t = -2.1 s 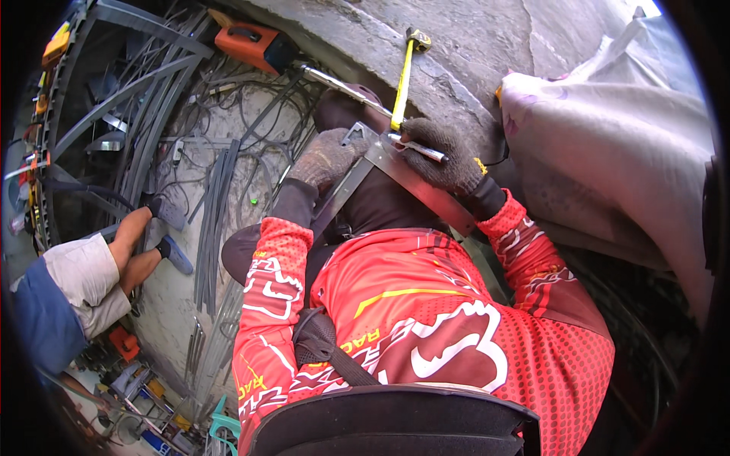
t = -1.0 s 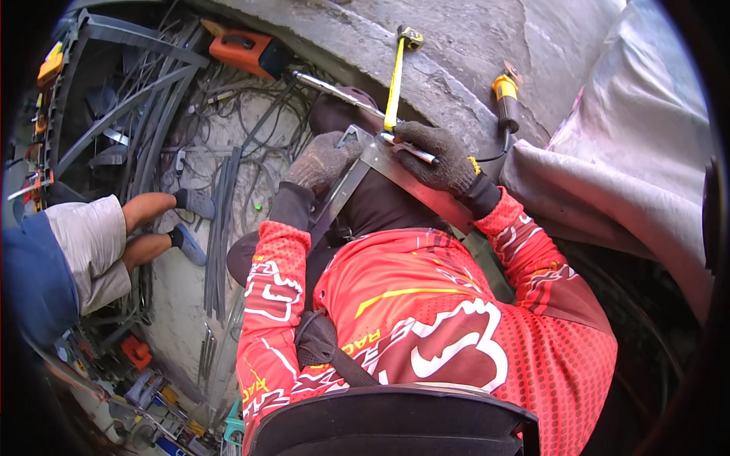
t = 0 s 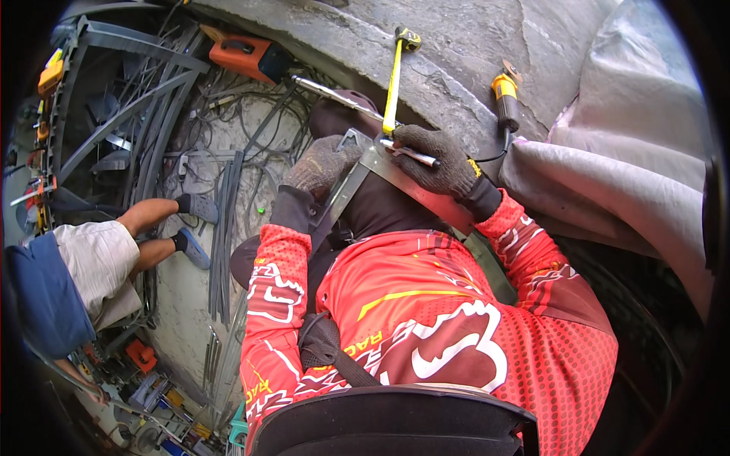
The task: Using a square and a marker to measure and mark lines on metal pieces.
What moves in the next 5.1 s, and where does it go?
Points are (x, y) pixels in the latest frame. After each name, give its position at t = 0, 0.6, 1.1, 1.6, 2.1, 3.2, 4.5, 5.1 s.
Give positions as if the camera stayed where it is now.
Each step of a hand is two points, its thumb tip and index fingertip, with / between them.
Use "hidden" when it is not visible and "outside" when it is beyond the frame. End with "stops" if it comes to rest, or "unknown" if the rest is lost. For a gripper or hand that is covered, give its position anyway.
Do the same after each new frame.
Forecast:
steel try square: (383, 163) (384, 164) (381, 159) (367, 155) (348, 158) (373, 148) (372, 97) (485, 42)
marker pen: (409, 153) (415, 156) (427, 131) (373, 135) (336, 136) (450, 74) (454, 103) (517, 71)
long flat metal bar: (339, 201) (339, 203) (347, 192) hidden hidden (351, 192) hidden (329, 215)
left hand: (360, 150)/(358, 153) (361, 151)/(359, 153) (366, 145)/(360, 148) (358, 152)/(346, 142) (357, 157)/(348, 149) (342, 175)/(346, 176) (345, 146)/(345, 140) (248, 228)/(247, 223)
right hand: (398, 160)/(391, 139) (402, 163)/(397, 142) (410, 137)/(413, 134) (362, 147)/(359, 138) (333, 146)/(327, 140) (435, 77)/(430, 63) (444, 132)/(449, 97) (484, 78)/(492, 68)

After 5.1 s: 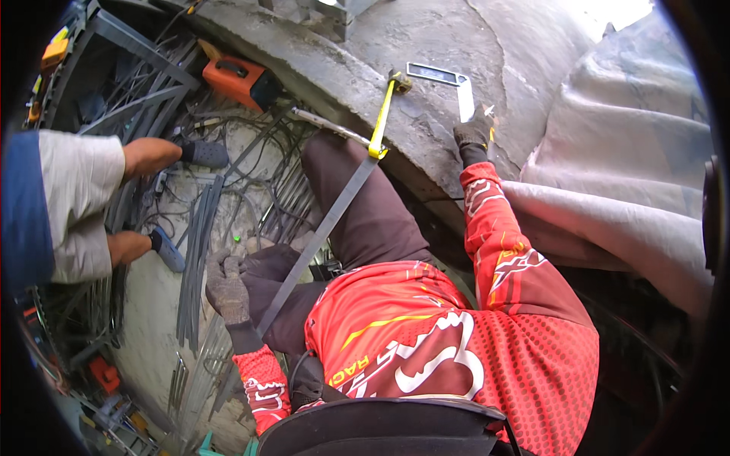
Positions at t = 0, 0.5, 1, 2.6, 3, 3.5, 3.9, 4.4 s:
steel try square: (462, 85) (449, 103) hidden hidden (443, 117) stops
marker pen: (489, 112) (468, 112) hidden hidden hidden (256, 240) (248, 217) (308, 150)
yellow and black tape measure: (400, 82) (400, 82) (400, 82) (399, 77) outside (305, 217) (288, 242) (305, 244)
long flat metal bar: (308, 253) (308, 253) (308, 253) (317, 277) (307, 273) (287, 290) (281, 280) (281, 280)
left hand: (232, 261)/(230, 257) (268, 258)/(268, 253) (285, 237)/(283, 230) (241, 347)/(242, 349) (243, 333)/(248, 340) (240, 330)/(243, 334) (256, 282)/(238, 266) (323, 249)/(299, 227)
right hand: (458, 119)/(467, 109) (445, 126)/(458, 112) (496, 97)/(499, 83) (388, 74)/(403, 73) outside (300, 250)/(269, 248) (291, 238)/(254, 234) (324, 197)/(308, 165)

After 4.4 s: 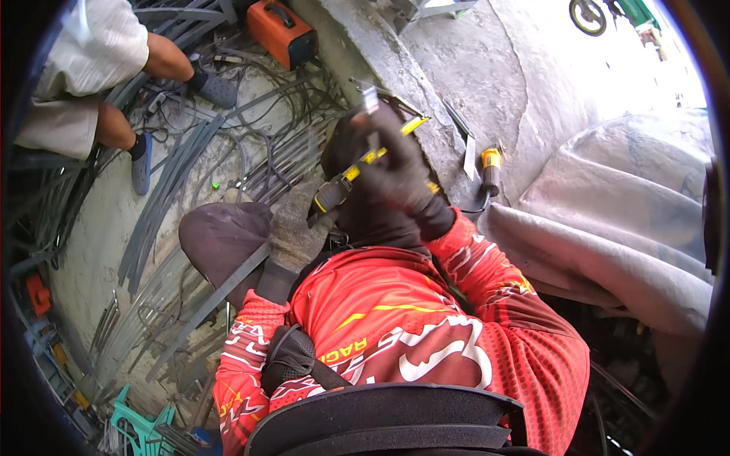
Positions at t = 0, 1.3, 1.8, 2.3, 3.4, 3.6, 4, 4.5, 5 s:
marker pen: (371, 108) (438, 133) (440, 132) hidden (448, 131) (464, 120) (444, 128) (420, 134) (418, 136)
yellow and black tape measure: (331, 196) (343, 227) (338, 213) (363, 184) (411, 157) (416, 163) (404, 177) (393, 176) (390, 173)
locking pliers: (394, 100) (394, 100) (394, 100) (394, 100) (394, 108) (417, 91) (393, 98) (392, 112) (385, 116)
long flat metal bar: (243, 274) (257, 271) (239, 285) (226, 293) (310, 241) (300, 245) (286, 252) (281, 249) (283, 240)
left hand: (334, 211)/(319, 181) (337, 249)/(330, 220) (339, 230)/(334, 199) (362, 200)/(356, 173) (366, 106)/(369, 83) (361, 71)/(382, 50) (342, 65)/(356, 59) (355, 92)/(356, 91) (347, 104)/(346, 101)
right hand: (364, 159)/(366, 122) (432, 143)/(432, 123) (437, 143)/(435, 122) (439, 137)/(435, 124) (414, 138)/(441, 121) (425, 141)/(453, 108) (404, 166)/(436, 115) (396, 161)/(416, 123) (391, 159)/(412, 124)

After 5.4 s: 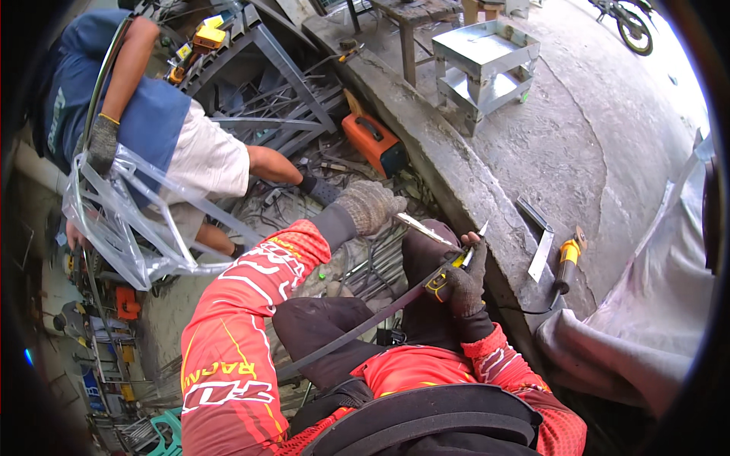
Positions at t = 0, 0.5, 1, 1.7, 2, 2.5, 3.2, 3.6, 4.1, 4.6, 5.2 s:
marker pen: (474, 244) (476, 246) (478, 242) (481, 236) (478, 239) (489, 241) (411, 221) (413, 225) (450, 216) (557, 184) (504, 177)
yellow and black tape measure: (440, 284) (445, 286) (446, 280) (440, 280) (439, 283) (454, 282) (382, 285) hidden hidden hidden (481, 215)
locking pliers: (423, 229) (424, 232) (422, 231) (427, 235) (394, 216) (368, 254) (364, 266) (378, 271) (391, 283) (506, 247) (518, 246)
long flat metal bar: (354, 333) (352, 333) (358, 330) (362, 325) (360, 328) (373, 321) (383, 318) (383, 318) (383, 318) (380, 317) (397, 311)
left hand: (385, 215)/(392, 208) (393, 216)/(396, 210) (400, 215)/(398, 210) (390, 232)/(393, 228) (370, 241)/(369, 235) (377, 276)/(375, 281) (386, 285)/(385, 286) (390, 292)/(385, 285) (396, 303)/(389, 286) (397, 312)/(396, 295) (395, 310)/(394, 296)
right hand: (449, 267)/(472, 234) (453, 269)/(474, 234) (455, 265)/(474, 231) (448, 263)/(477, 227) (448, 269)/(477, 228) (461, 268)/(492, 225) (389, 256)/(406, 212) (382, 255)/(408, 216) (424, 228)/(448, 201) (534, 198)/(556, 177) (486, 204)/(498, 180)

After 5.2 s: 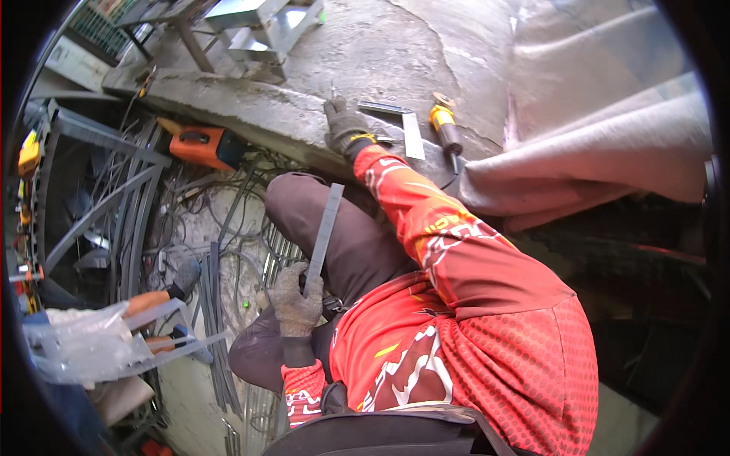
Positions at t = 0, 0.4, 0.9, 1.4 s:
yellow and black tape measure: (332, 140) (356, 140) (384, 140) (389, 137)
locking pliers: (382, 140) (339, 139) stops
long flat metal bar: (310, 279) (301, 292) stops
right hand: (331, 127)/(329, 100) (347, 130)/(343, 106) (380, 97)/(391, 77) (381, 129)/(384, 98)

